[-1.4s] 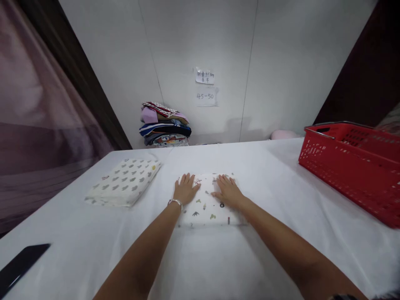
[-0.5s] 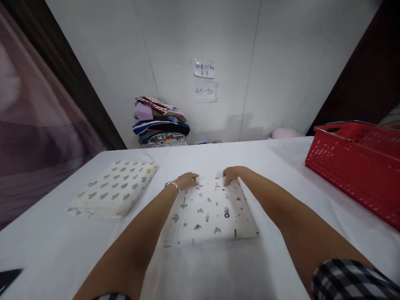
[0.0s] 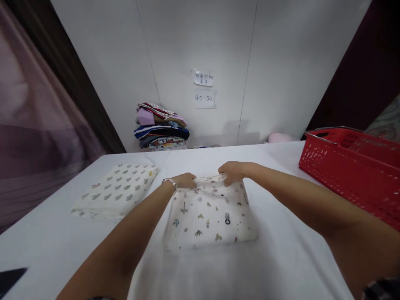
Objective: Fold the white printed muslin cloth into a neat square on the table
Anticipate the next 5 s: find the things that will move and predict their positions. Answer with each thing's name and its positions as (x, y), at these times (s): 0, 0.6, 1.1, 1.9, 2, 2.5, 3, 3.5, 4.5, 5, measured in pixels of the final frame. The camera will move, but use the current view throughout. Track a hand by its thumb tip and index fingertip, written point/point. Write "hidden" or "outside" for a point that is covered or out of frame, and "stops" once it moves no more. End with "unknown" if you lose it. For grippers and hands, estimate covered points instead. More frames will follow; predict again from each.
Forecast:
white printed muslin cloth: (210, 212) (204, 198) (204, 205) (203, 203) (202, 204) (202, 203) (202, 204) (202, 204) (203, 208) (202, 210)
left hand: (192, 187)/(196, 186) (181, 220)/(185, 216) (192, 228)/(193, 227) (194, 226)/(193, 230) (194, 226)/(193, 230) (193, 226)/(194, 228) (195, 227)/(195, 231) (197, 228)/(198, 229) (170, 230)/(166, 233) (168, 233)/(170, 233)
right hand: (228, 184)/(222, 177) (235, 210)/(225, 206) (230, 223)/(226, 223) (227, 222)/(224, 223) (227, 224)/(223, 223) (227, 219)/(225, 223) (228, 223)/(227, 226) (228, 224)/(226, 227) (230, 230)/(226, 230) (221, 230)/(219, 231)

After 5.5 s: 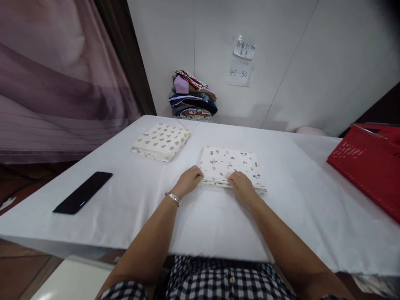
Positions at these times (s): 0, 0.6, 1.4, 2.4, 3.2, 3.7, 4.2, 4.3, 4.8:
left hand: (201, 177)/(202, 181) (203, 176)/(203, 181) (204, 180)/(201, 181) (214, 184)/(217, 179) (215, 182)/(216, 184) unknown
right hand: (231, 179)/(229, 184) (231, 180)/(229, 184) (229, 183)/(226, 183) (228, 184)/(225, 185) (273, 186)/(267, 185) (268, 183)/(261, 182) (268, 190)/(261, 189) (268, 189)/(261, 189) (273, 188)/(263, 188)

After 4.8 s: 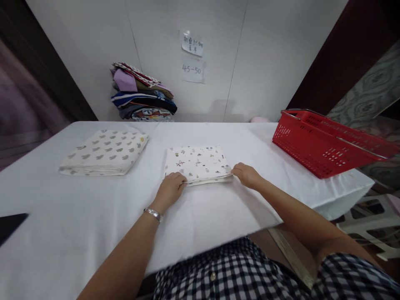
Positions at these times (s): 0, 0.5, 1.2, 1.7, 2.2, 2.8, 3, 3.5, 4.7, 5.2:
white printed muslin cloth: (196, 164) (196, 164) (196, 164) (196, 164) (198, 165) (196, 166) (198, 165) (197, 167) (204, 166) (205, 168)
left hand: (185, 183)/(186, 184) (184, 184)/(185, 186) (183, 185)/(185, 187) (183, 185)/(184, 187) (192, 181)/(192, 184) (196, 181)/(193, 188) (188, 171)/(186, 169) (182, 175)/(177, 168) (197, 189)/(194, 178) (176, 175)/(176, 172)
right hand: (237, 174)/(231, 176) (234, 178)/(231, 180) (222, 180)/(218, 181) (205, 184)/(200, 182) (203, 185)/(197, 187) (206, 174)/(203, 167) (205, 175)/(203, 168) (208, 174)/(206, 169) (210, 187)/(206, 175) (213, 187)/(206, 177)

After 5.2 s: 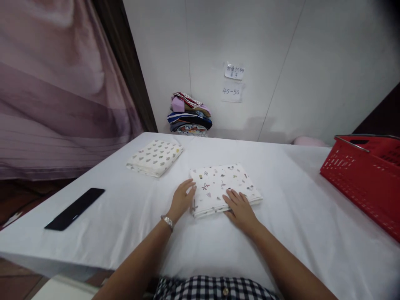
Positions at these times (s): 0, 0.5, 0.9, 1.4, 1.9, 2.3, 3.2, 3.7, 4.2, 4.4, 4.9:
left hand: (195, 188)/(196, 185) (190, 176)/(192, 168) (192, 171)/(193, 169) (191, 183)/(191, 175) (205, 221)/(208, 204) (201, 218)/(209, 206) (209, 213)/(219, 205) (209, 210)/(220, 202) (215, 207)/(218, 195) (207, 205)/(215, 194) (197, 174)/(202, 162)
right hand: (228, 211)/(223, 197) (228, 210)/(222, 197) (227, 211)/(218, 202) (228, 210)/(218, 202) (229, 217)/(220, 206) (245, 215)/(238, 203) (256, 203)/(244, 195) (250, 195)/(242, 191) (250, 181)/(239, 179) (252, 181)/(240, 179) (265, 170)/(255, 154)

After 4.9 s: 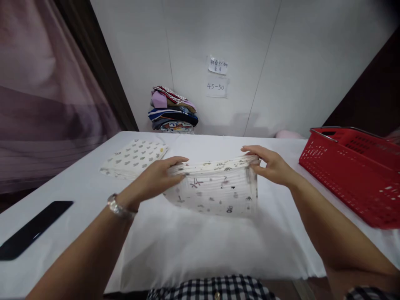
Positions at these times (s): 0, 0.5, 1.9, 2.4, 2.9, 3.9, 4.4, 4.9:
left hand: (183, 175)/(188, 162) (196, 164)/(195, 164) (193, 178)/(183, 171) (191, 180)/(180, 173) (191, 180)/(181, 173) (189, 178)/(183, 174) (188, 166)/(184, 166) (185, 166)/(183, 166)
right hand: (252, 165)/(242, 150) (231, 164)/(229, 157) (230, 163)/(232, 162) (230, 162)/(232, 162) (231, 160)/(232, 162) (228, 157)/(229, 157) stops

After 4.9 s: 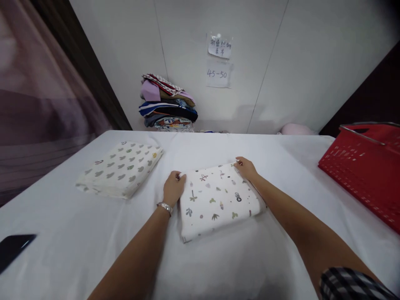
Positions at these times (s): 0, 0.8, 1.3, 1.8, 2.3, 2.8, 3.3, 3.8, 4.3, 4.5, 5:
white printed muslin cloth: (219, 197) (219, 197) (214, 197) (218, 195) (217, 200) (222, 203) (228, 205) (229, 204) (228, 202) stops
left hand: (185, 175)/(182, 175) (185, 175)/(183, 176) (185, 175)/(183, 175) (184, 176)/(185, 173) (181, 187)/(182, 185) (189, 212)/(189, 208) (187, 214)/(189, 213) (196, 225)/(196, 225) (208, 183)/(203, 187) (210, 179)/(204, 183) (207, 178)/(202, 181)
right hand: (236, 164)/(234, 159) (224, 172)/(226, 162) (221, 177)/(222, 165) (252, 198)/(256, 185) (254, 190)/(252, 182) (244, 185)/(242, 177) (232, 254)/(223, 235) (251, 245)/(241, 230) (247, 188)/(245, 180) (253, 185)/(251, 177) (250, 186)/(249, 178)

